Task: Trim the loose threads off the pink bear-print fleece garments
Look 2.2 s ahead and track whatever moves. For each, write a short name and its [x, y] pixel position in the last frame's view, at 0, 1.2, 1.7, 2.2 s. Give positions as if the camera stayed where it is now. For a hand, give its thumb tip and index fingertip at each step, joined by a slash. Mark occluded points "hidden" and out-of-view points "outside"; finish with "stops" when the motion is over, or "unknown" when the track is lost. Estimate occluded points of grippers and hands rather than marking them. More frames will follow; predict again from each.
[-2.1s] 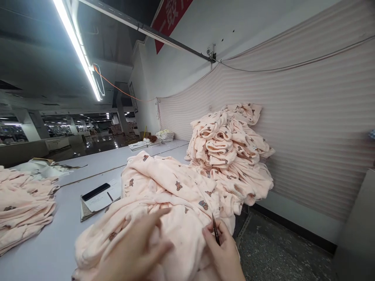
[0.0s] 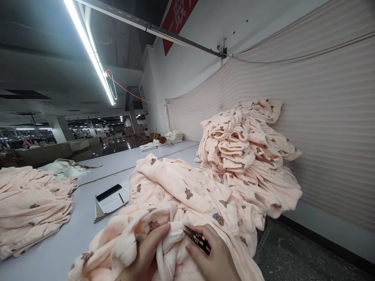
black thread snips: [199, 240] [205, 240] [228, 232] [238, 260]
right hand: [189, 242]/[188, 234] [197, 237]/[192, 235] [227, 233]/[222, 233] [227, 257]/[224, 250]

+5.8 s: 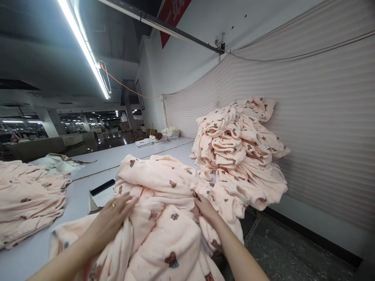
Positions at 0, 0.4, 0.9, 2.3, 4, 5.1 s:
black thread snips: [197, 197] [201, 222] [186, 249] [184, 236] [191, 190] [168, 193]
pink bear-print fleece garment: [146, 234] [138, 241] [136, 243] [134, 241] [129, 212] [112, 200]
left hand: [124, 215]/[139, 205] [189, 271]/[190, 252] [160, 241]/[167, 226] [159, 230]/[168, 233] [121, 189]/[121, 195] [156, 189]/[157, 184]
right hand: [195, 192]/[194, 191] [195, 222]/[189, 218] [178, 252]/[175, 242] [177, 239]/[174, 235] [187, 190]/[187, 188] [172, 184]/[169, 182]

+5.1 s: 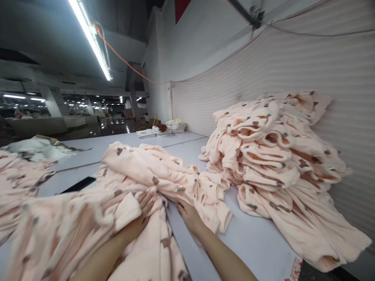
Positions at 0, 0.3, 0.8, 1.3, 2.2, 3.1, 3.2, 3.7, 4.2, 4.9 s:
black thread snips: [179, 247] [167, 250] outside hidden hidden hidden hidden hidden hidden hidden
pink bear-print fleece garment: [91, 219] [86, 230] stops
pink bear-print fleece garment: [149, 254] [149, 254] outside [164, 262] [167, 269] [162, 274] [161, 273] [159, 269] [154, 271] [163, 277]
left hand: [156, 213]/[158, 203] [104, 274]/[123, 252] unknown
right hand: [179, 207]/[175, 201] [156, 257]/[148, 248] outside unknown

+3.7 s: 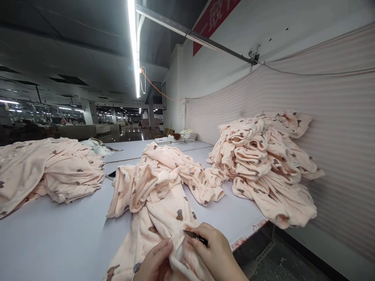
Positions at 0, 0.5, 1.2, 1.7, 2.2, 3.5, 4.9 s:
black thread snips: [197, 237] [192, 247] [206, 231] [190, 280] [215, 247] [208, 236] [216, 239]
pink bear-print fleece garment: [175, 230] [175, 231] [179, 234] [180, 233] [180, 231] stops
left hand: [177, 243]/[180, 240] [181, 244]/[184, 238] [182, 234]/[186, 233] [185, 212]/[187, 210] [192, 252]/[188, 244] [185, 231]/[194, 224] [181, 219]/[186, 207]
right hand: [193, 242]/[185, 235] [194, 251]/[188, 250] [198, 234]/[194, 227] [193, 280]/[185, 271] [206, 242]/[205, 245] [201, 238]/[197, 228] [207, 240]/[204, 232]

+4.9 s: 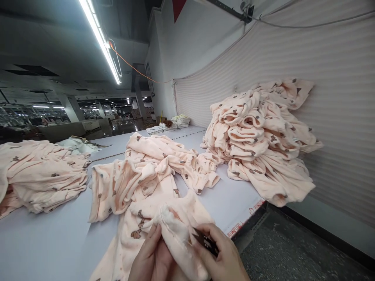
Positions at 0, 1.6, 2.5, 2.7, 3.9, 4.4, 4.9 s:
black thread snips: [206, 242] hidden [211, 209] [171, 253] [160, 234] [162, 229] [160, 234]
pink bear-print fleece garment: [173, 228] [173, 229] [164, 211] [162, 211] [151, 215] [151, 215] [148, 219]
left hand: [163, 223]/[169, 208] [171, 234]/[174, 225] [150, 179]/[151, 174] [151, 178]/[154, 177] [130, 245]/[125, 238] [130, 252]/[132, 241] [126, 250]/[127, 251]

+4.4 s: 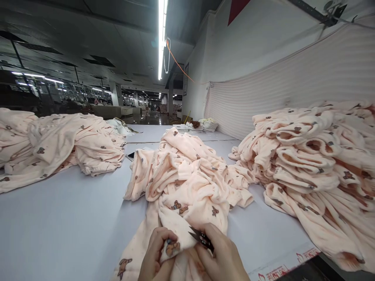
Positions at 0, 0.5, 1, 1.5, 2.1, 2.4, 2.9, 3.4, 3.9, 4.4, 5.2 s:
black thread snips: [202, 238] [200, 244] [209, 252] [200, 254] [199, 239] [200, 237] [197, 239] [206, 242] [216, 244] [203, 253] [212, 237]
pink bear-print fleece garment: [192, 219] [189, 222] [190, 229] [189, 227] [188, 224] [188, 222] [189, 223] [191, 226] [192, 225] stops
left hand: [173, 251]/[176, 239] [170, 247]/[170, 248] [170, 241]/[175, 235] [170, 230]/[178, 231] [168, 230]/[182, 225] [170, 231]/[184, 223] [182, 227]/[194, 224] [178, 213]/[185, 211] [187, 258]/[184, 253] [185, 269]/[185, 252] [184, 236]/[194, 241]
right hand: [204, 249]/[193, 233] [199, 252]/[190, 237] [199, 254]/[193, 250] [192, 252]/[190, 249] [190, 235]/[184, 228] [191, 234]/[185, 229] [197, 238]/[192, 233] unknown

